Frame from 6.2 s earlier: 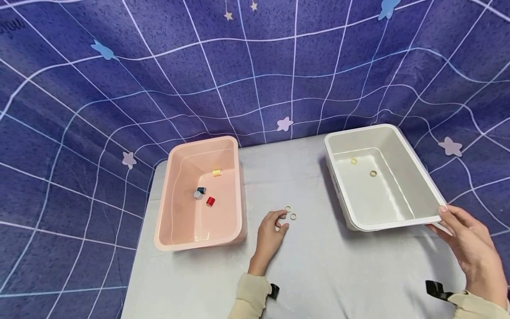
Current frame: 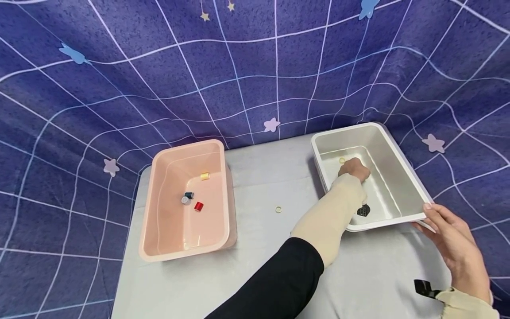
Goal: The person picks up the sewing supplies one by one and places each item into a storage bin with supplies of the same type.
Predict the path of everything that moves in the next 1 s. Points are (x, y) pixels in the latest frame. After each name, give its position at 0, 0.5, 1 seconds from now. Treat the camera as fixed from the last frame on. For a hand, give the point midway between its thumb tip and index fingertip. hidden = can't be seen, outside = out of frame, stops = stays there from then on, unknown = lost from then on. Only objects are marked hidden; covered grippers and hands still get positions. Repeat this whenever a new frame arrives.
left hand: (357, 173) (357, 178) (357, 184)

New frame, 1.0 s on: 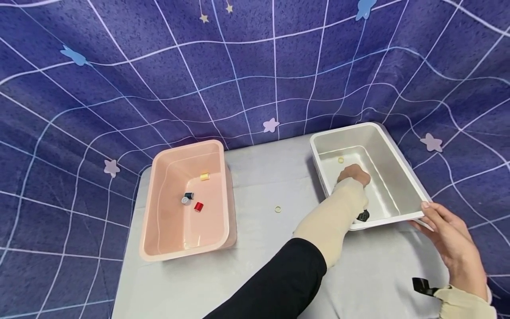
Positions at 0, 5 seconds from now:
left hand: (355, 183) (288, 201)

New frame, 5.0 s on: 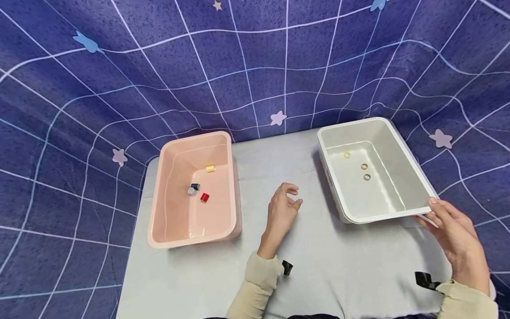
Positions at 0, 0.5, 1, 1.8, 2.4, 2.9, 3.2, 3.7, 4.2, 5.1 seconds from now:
small gold thimble ring: hidden (282, 201) (282, 201) (283, 202) (283, 203) (288, 201) (294, 191) (313, 178) (333, 164) (360, 145)
left hand: (295, 194) (282, 200) (279, 202) (279, 203) (280, 204) (286, 199) (292, 191) (310, 178) (331, 164) (358, 144)

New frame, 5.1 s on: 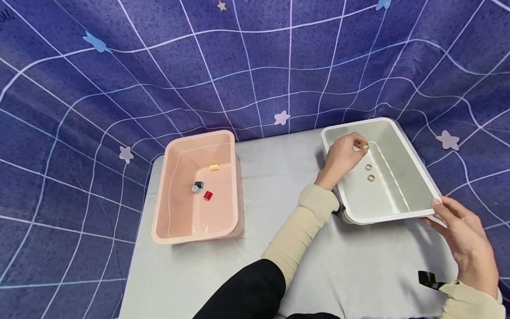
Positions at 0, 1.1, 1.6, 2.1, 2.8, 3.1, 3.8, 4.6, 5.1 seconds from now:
small gold thimble ring: (364, 145) hidden hidden hidden hidden hidden hidden hidden (353, 169)
left hand: (362, 145) (357, 155) (353, 156) (350, 171) (349, 174) (349, 174) (351, 172) (362, 147) (347, 135)

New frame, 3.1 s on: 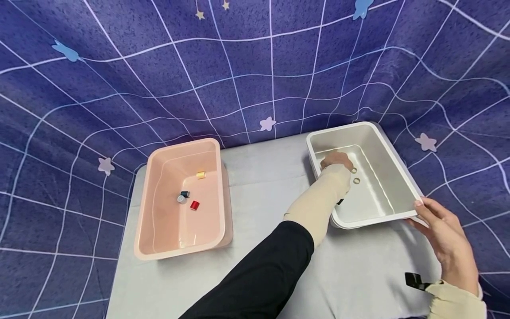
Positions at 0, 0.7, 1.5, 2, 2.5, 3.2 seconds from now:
left hand: (335, 177) (337, 176) (346, 151) (331, 140) (280, 160) (234, 195)

